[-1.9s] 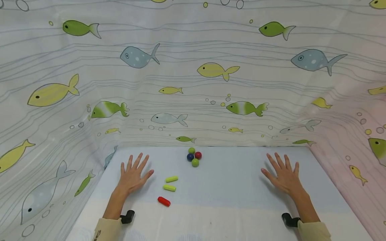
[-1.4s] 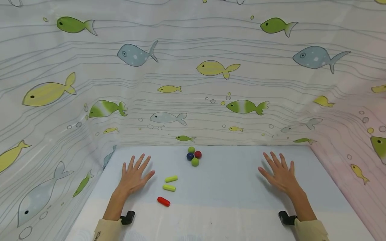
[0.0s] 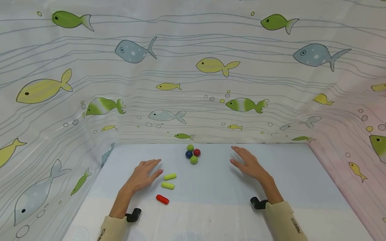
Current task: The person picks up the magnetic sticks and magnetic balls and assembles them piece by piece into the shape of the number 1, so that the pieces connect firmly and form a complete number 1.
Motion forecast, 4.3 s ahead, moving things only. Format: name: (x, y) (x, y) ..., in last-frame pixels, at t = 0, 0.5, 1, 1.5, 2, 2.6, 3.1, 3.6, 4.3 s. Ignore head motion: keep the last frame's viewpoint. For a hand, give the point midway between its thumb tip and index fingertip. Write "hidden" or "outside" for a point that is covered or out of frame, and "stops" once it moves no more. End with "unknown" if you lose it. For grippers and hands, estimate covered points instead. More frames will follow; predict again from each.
left hand: (157, 167) (161, 171) (164, 174) (164, 176) (166, 178) (166, 179) (167, 179) (167, 179) (171, 176)
right hand: (228, 154) (218, 156) (210, 157) (202, 157) (196, 159) (192, 160) stops

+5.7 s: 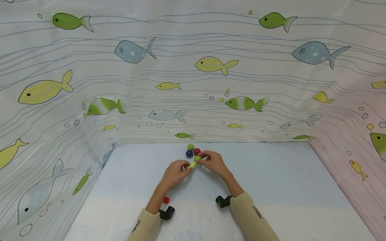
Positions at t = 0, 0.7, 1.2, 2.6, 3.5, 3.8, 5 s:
green magnetic ball: (198, 159) (203, 157) (205, 156) (215, 152) (216, 152) (216, 150) (215, 154)
yellow magnetic stick: (192, 165) (200, 164) (204, 163) (215, 161) (215, 160) (215, 159) (214, 162)
left hand: (188, 169) (196, 167) (201, 168) (195, 165) (194, 153) (194, 151) (197, 155)
right hand: (194, 160) (199, 156) (202, 156) (213, 152) (213, 151) (213, 150) (212, 153)

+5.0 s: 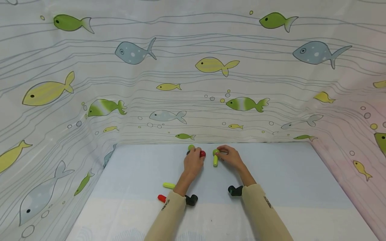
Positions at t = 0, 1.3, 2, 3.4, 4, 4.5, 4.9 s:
yellow magnetic stick: (215, 161) (216, 160) (215, 160) (214, 154) stops
red magnetic ball: (203, 154) (211, 167) (214, 168) (214, 161) stops
left hand: (199, 154) (206, 168) (209, 170) (210, 163) (209, 161) (205, 163) (195, 170)

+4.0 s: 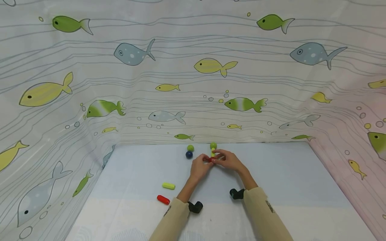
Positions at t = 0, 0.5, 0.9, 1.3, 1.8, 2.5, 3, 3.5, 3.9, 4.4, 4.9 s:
yellow magnetic stick: (169, 185) (169, 185) (169, 185) (169, 185) (170, 185) (169, 186) (175, 184) (186, 178) (198, 172) (205, 172) (210, 171)
left hand: (208, 161) (204, 163) (194, 170) (185, 177) (173, 188) (170, 189) (174, 187) (184, 181) (194, 174) (202, 171) (207, 169)

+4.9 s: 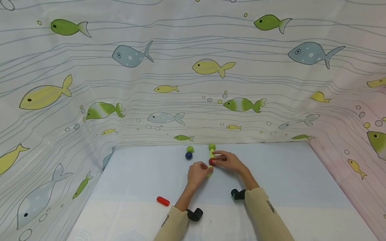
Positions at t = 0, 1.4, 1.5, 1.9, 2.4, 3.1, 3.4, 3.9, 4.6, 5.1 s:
blue magnetic ball: (189, 156) (189, 156) (189, 156) (189, 156) (189, 156) (189, 155) (189, 154) (189, 155) (197, 163) (204, 171)
left hand: (206, 170) (210, 168) (210, 168) (207, 167) (194, 163) (185, 155) (186, 155) (186, 156) (194, 164) (200, 173)

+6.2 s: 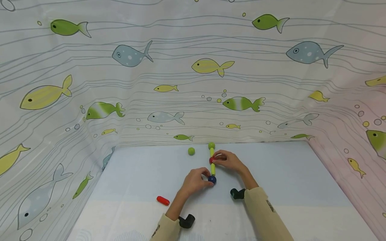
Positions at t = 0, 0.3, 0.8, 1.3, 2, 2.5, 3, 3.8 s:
left hand: (208, 181) (208, 180) (211, 179) (211, 179) (209, 178) (209, 177) (206, 177) (190, 175)
right hand: (210, 160) (210, 160) (210, 160) (210, 160) (211, 160) (209, 170) stops

